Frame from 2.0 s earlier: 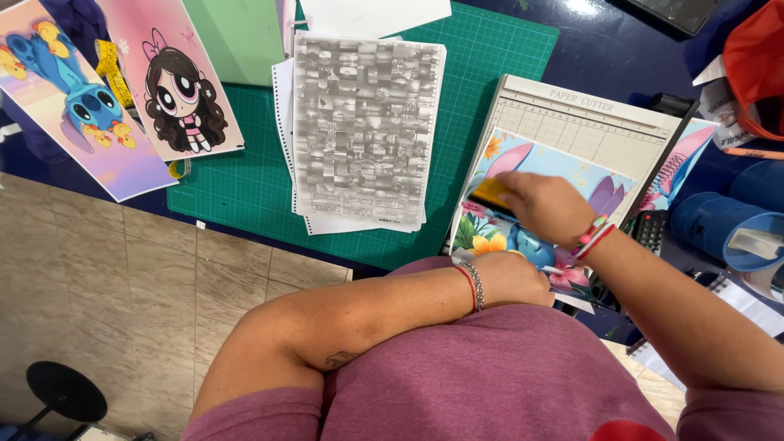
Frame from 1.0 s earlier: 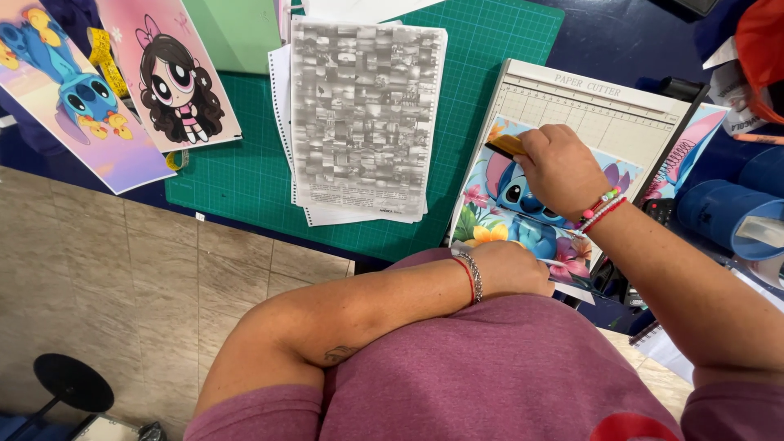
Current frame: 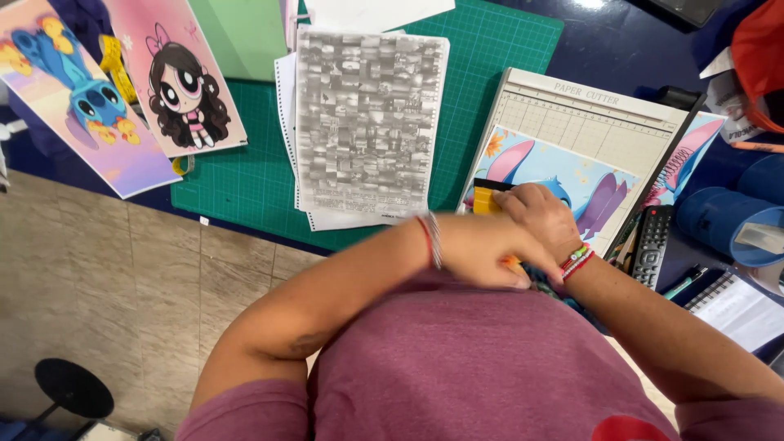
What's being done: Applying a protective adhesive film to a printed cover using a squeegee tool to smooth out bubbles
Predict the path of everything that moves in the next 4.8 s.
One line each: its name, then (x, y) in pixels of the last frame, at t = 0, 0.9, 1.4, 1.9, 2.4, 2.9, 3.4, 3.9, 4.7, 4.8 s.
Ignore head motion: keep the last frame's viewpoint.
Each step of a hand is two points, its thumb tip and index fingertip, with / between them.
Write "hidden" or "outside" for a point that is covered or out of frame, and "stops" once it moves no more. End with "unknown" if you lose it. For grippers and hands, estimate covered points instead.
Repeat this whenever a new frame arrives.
yellow squeegee with black felt edge: (489, 197) (495, 197) (491, 215) (499, 209) (499, 190) (516, 176) (497, 198) (497, 203) (521, 230) (523, 225)
white glossy backing sheet: (530, 286) (466, 268) stops
left hand: (518, 264)/(568, 275) (506, 159)/(556, 140) (509, 155)/(551, 141) (507, 153)/(551, 140) (507, 151)/(547, 146) (522, 152)/(545, 149) (518, 155)/(544, 153) (538, 148)/(545, 150) (526, 162)/(555, 139) (524, 167)/(554, 144)
right hand: (504, 202)/(503, 197) (513, 201)/(505, 194) (508, 215)/(502, 211) (517, 210)/(510, 206) (514, 196)/(514, 189) (519, 189)/(527, 179) (508, 204)/(513, 194) (511, 209)/(514, 199) (542, 231)/(529, 225) (546, 228)/(535, 223)

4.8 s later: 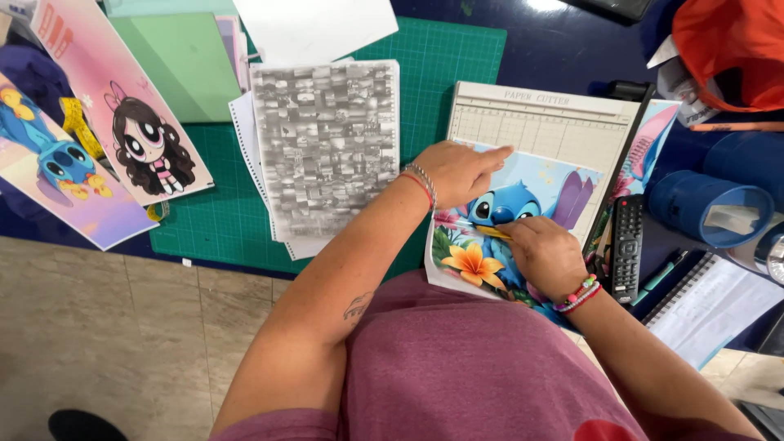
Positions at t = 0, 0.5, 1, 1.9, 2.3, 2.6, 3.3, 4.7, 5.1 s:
yellow squeegee with black felt edge: (492, 232) (546, 203) (525, 244) (542, 241) (565, 209) (560, 229) (519, 222) (498, 232) (489, 244)
left hand: (483, 176)/(510, 149) (519, 192)/(582, 159) (528, 184)/(578, 164) (526, 184)/(576, 162) (509, 186)/(577, 166) (506, 189)/(576, 166) (538, 179)/(574, 145) (533, 189)/(571, 156) (537, 177)/(573, 154)
right hand: (515, 232)/(504, 228) (566, 201)/(553, 192) (545, 248)/(534, 243) (562, 240)/(552, 236) (585, 218)/(574, 204) (585, 234)/(565, 224) (516, 222)/(518, 216) (514, 242)/(520, 234) (505, 248)/(502, 240)

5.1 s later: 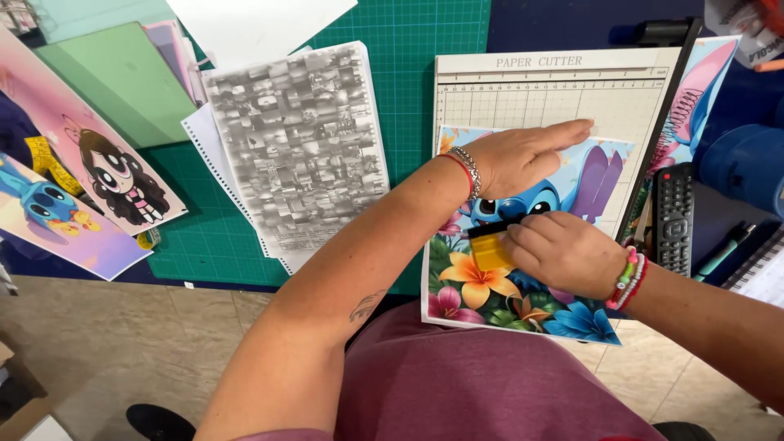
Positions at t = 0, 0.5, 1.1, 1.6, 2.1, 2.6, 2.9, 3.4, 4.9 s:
yellow squeegee with black felt edge: (492, 246) (522, 205) (525, 178) (522, 173) (544, 154) (545, 152) (546, 150) (535, 153) (529, 172)
white glossy backing sheet: (507, 293) (507, 293) (517, 267) (502, 248) (505, 237) (503, 234) (507, 234) (513, 259) (495, 321)
left hand: (546, 159)/(589, 124) (462, 144)/(481, 103) (460, 336)/(498, 306) (489, 301)/(524, 288) (490, 323)/(518, 290) (491, 303)/(526, 296) (493, 316)/(523, 290) (502, 339)/(519, 327) (483, 403)/(478, 395)
right hand: (511, 251)/(508, 240) (548, 205)/(538, 193) (543, 186)/(545, 173) (544, 185)/(546, 167) (562, 178)/(547, 155) (575, 170)/(549, 152) (567, 182)/(550, 155) (557, 186)/(556, 154) (541, 178)/(554, 163)

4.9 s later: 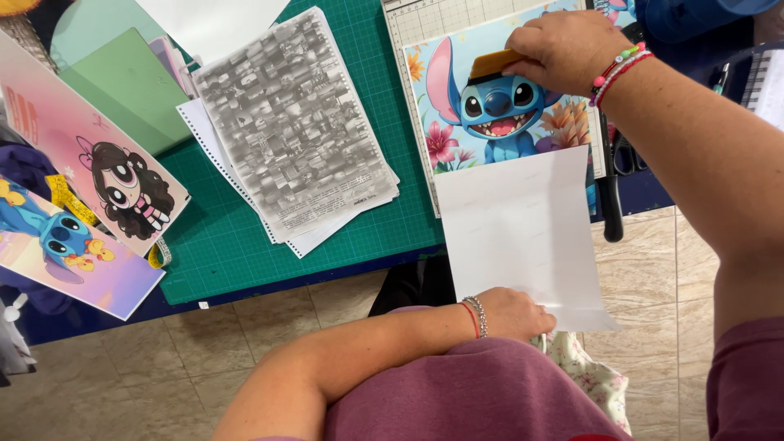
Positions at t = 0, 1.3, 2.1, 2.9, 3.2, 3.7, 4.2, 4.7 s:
yellow squeegee with black felt edge: (496, 65) (506, 56) (508, 76) (520, 124) (526, 89) (540, 65) (587, 58) (593, 75)
Stitch and flowers printed adhesive cover: (502, 113) (502, 113) (502, 113) (512, 117) (518, 86) (514, 69) stops
white glossy backing sheet: (521, 243) (297, 228) (238, 145) stops
left hand: (539, 335)/(532, 332) (157, 158)/(178, 135) (450, 53)/(502, 12) (475, 111)/(504, 32) (477, 80)/(508, 16) (493, 139)/(490, 61) (501, 153)/(491, 61) (502, 170)/(494, 62)
right hand: (508, 63)/(515, 48) (516, 59)/(534, 45) (527, 74)/(533, 67) (535, 127)/(539, 119) (542, 93)/(547, 84) (545, 73)/(571, 67) (590, 57)/(579, 56) (599, 71)/(580, 74)

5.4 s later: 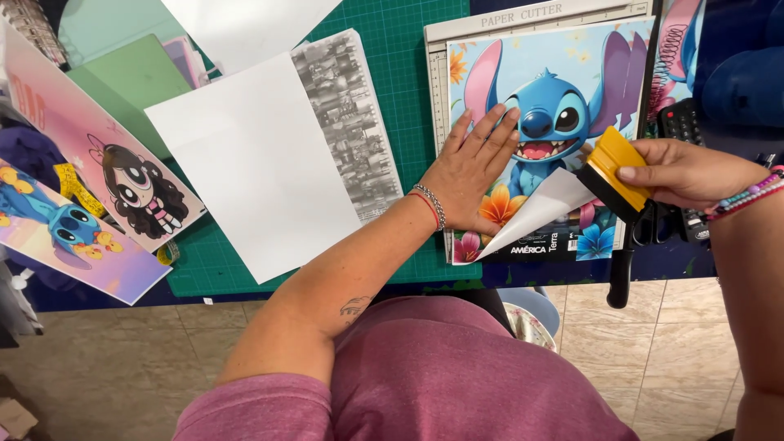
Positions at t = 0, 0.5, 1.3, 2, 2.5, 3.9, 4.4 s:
yellow squeegee with black felt edge: (616, 175) (619, 183) (637, 219) (637, 254) (627, 267) (587, 117) (569, 258)
left hand: (505, 237)/(521, 133) (506, 236)/(519, 133) (527, 228)/(515, 131) (542, 213)/(569, 179) (543, 255)/(572, 177) (581, 101)/(596, 62) (565, 111)/(596, 64)
right hand: (621, 174)/(602, 170) (625, 184)/(604, 184) (642, 223)/(624, 222) (643, 259)/(612, 256) (632, 274)/(615, 279) (597, 125)/(575, 114) (583, 265)/(564, 252)

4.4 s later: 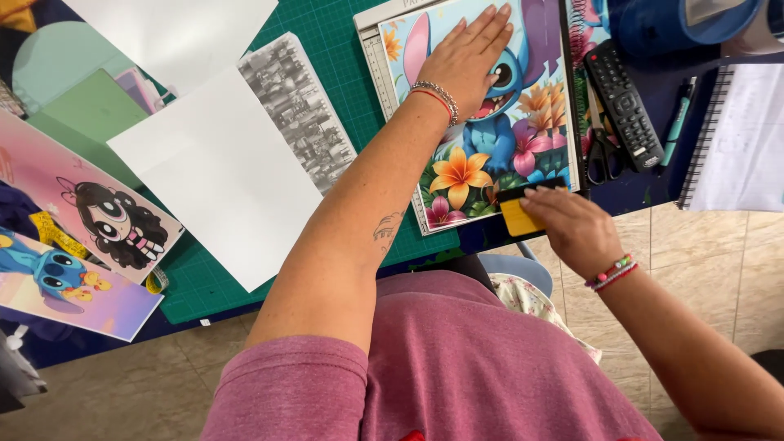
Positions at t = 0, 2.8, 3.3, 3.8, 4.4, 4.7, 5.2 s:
yellow squeegee with black felt edge: (527, 208) (456, 152) (447, 198) (465, 265) (456, 190) (463, 282) (488, 108)
left hand: (495, 74)/(512, 26) (443, 61)/(444, 68) unknown
right hand: (541, 212)/(521, 203) (477, 154)/(458, 144) (461, 189)/(448, 182) (467, 254)/(456, 238) (468, 176)/(458, 171) (483, 275)/(463, 261) (511, 109)/(493, 94)

